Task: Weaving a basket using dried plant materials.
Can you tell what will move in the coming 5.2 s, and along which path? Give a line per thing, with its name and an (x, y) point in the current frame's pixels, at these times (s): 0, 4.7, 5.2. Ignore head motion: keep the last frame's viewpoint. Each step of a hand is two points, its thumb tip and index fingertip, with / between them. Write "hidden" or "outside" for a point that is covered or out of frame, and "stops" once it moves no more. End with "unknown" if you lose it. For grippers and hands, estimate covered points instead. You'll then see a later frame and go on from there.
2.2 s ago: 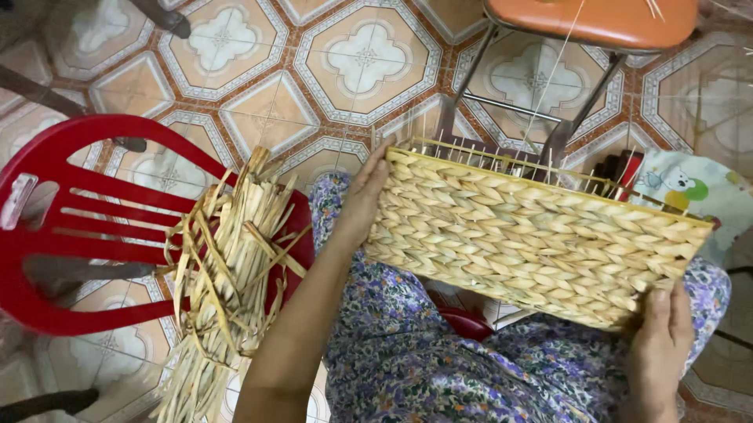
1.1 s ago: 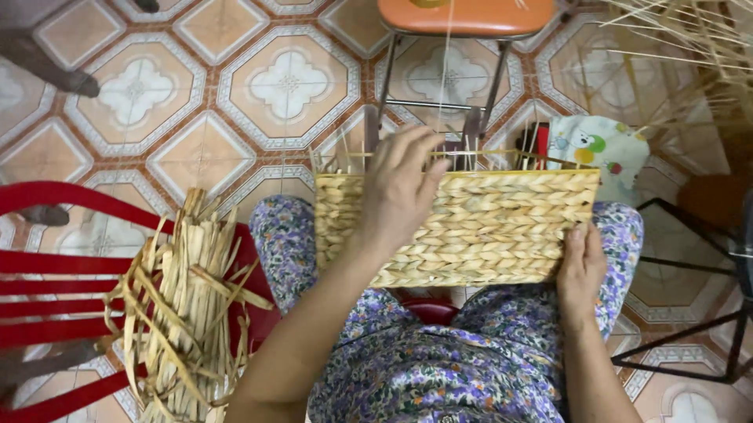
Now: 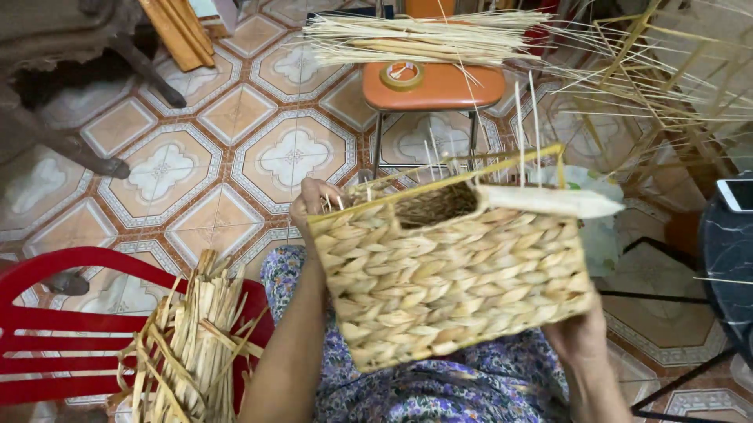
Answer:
bundle of dried stalks: (198, 347) (198, 363) (176, 399)
thin dried binding strip: hidden (206, 316) (173, 332)
left hand: (308, 179)/(337, 203) (246, 346)/(179, 334) (175, 380)/(193, 366)

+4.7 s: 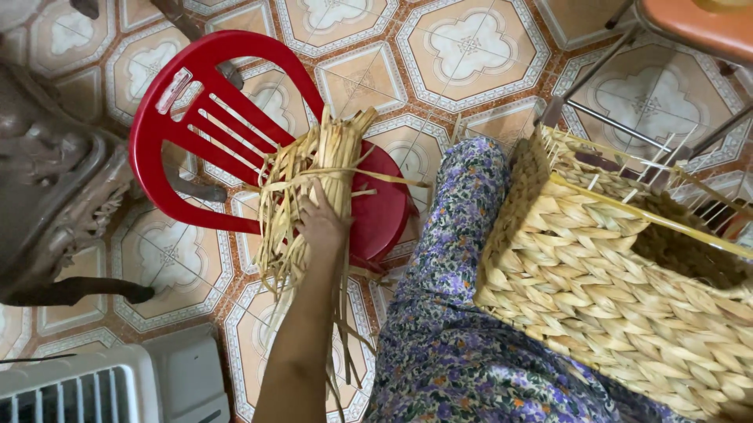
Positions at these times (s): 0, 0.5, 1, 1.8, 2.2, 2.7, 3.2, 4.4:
woven rectangular basket: hidden hidden (638, 278) (608, 298) stops
bundle of dried stalks: (327, 211) (304, 231) (378, 220) (638, 287) (634, 286) (648, 299) (642, 281) (259, 192)
thin dried binding strip: (335, 172) (308, 171) (379, 203) (693, 276) (683, 278) (702, 298) (707, 299) (629, 336)
left hand: (355, 216)/(310, 175) (298, 213)/(310, 208) (382, 248)/(376, 183) (619, 371)/(646, 259) (613, 348)/(639, 252) (597, 348)/(626, 253) (594, 342)/(616, 235) (282, 195)/(264, 144)

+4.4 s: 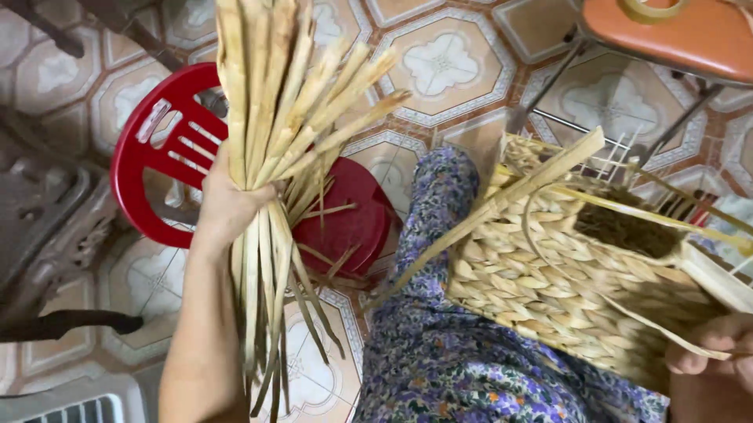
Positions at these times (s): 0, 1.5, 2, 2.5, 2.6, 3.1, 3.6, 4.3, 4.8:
woven rectangular basket: (582, 264) (582, 264) (582, 264) (584, 246) (586, 247) (634, 247) (622, 248) (642, 250) (651, 249)
bundle of dried stalks: (261, 188) (317, 214) stops
thin dried binding strip: (612, 303) (467, 203) hidden hidden hidden hidden hidden hidden hidden
single dried stalk: (494, 209) (683, 318) (731, 332) outside outside outside (690, 288) (699, 277) (655, 253)
left hand: (284, 189)/(265, 142) (463, 308)/(465, 291) (487, 342)/(496, 327) (704, 312)/(745, 287) (685, 295)/(696, 280) (642, 263)/(649, 248) (645, 239)/(638, 228) (619, 245)/(617, 231) (564, 284)/(559, 270)
right hand: (735, 363)/(728, 362) outside unknown

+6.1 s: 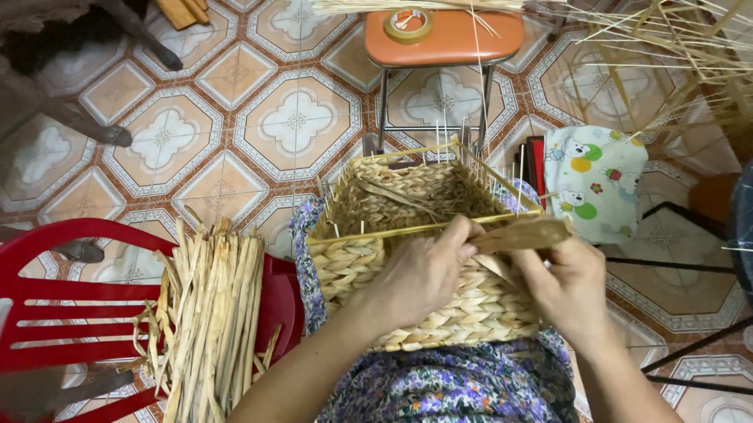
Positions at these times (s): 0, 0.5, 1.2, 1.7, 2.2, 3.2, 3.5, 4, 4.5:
single dried stalk: (512, 237) (522, 244) (534, 241) (530, 245) (547, 252) (536, 262) (531, 263) (533, 254) (516, 220)
left hand: (469, 247)/(472, 243) (496, 253)/(515, 239) (499, 227)/(494, 221) (500, 227)/(494, 220) (521, 251)/(515, 245) (518, 247)/(534, 230) (508, 237)/(510, 229) (516, 250)/(511, 202) (523, 262)/(509, 247)
right hand: (513, 253)/(510, 234) (537, 261)/(554, 233) (513, 298)/(529, 282) (541, 298)/(524, 280) (582, 250)/(577, 229) (568, 251)/(562, 218) (554, 249)/(550, 250) (555, 278)/(553, 252) (519, 238)/(525, 223)

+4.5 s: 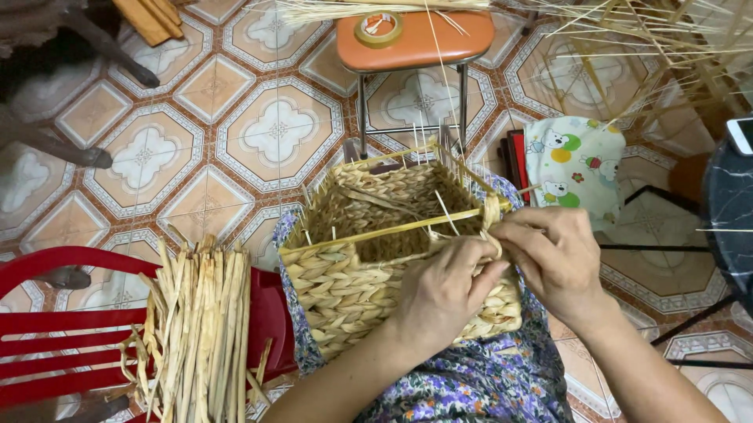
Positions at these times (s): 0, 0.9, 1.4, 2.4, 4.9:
woven rectangular basket: (400, 253) (406, 253) (408, 257) (407, 258) (414, 260)
bundle of dried stalks: (200, 333) (200, 333) (200, 333) (200, 333) (193, 367)
single dried stalk: (492, 223) (516, 229) (510, 238) (508, 237) (514, 238)
left hand: (502, 265)/(486, 252) (449, 232)/(429, 202) (444, 282)/(424, 262) (447, 278)/(439, 262) (198, 295)/(209, 292)
right hand: (498, 241)/(501, 226) (551, 222)/(564, 205) (547, 230)/(560, 212) (546, 226)/(560, 211) unknown

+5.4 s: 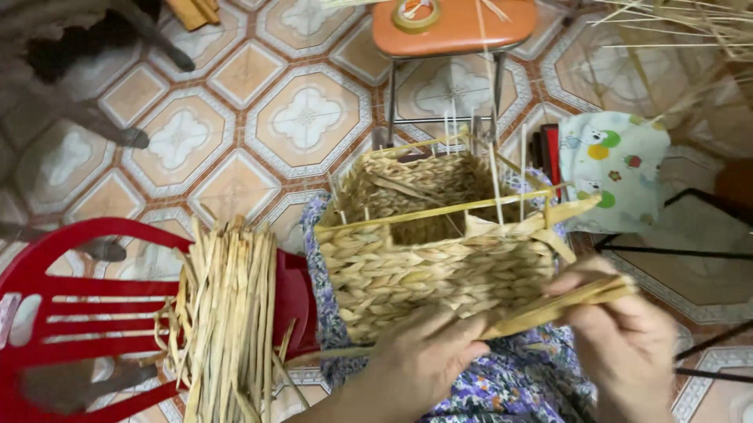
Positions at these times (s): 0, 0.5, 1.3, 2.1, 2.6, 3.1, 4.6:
woven rectangular basket: (435, 241) (432, 230) (423, 238) (425, 238) (423, 238) (385, 232) (468, 221)
single dried stalk: (539, 226) (540, 224) (529, 238) (532, 240) (538, 221) (445, 135) (422, 196)
single dried stalk: (518, 320) (597, 303) (735, 273) (687, 217) (670, 237) (599, 138) (391, 307)
left hand: (483, 348)/(481, 311) (536, 226)/(522, 205) (518, 219)/(501, 231) (525, 217)/(517, 242) (534, 227)/(523, 238) (433, 162)/(436, 183) (348, 219)/(349, 213)

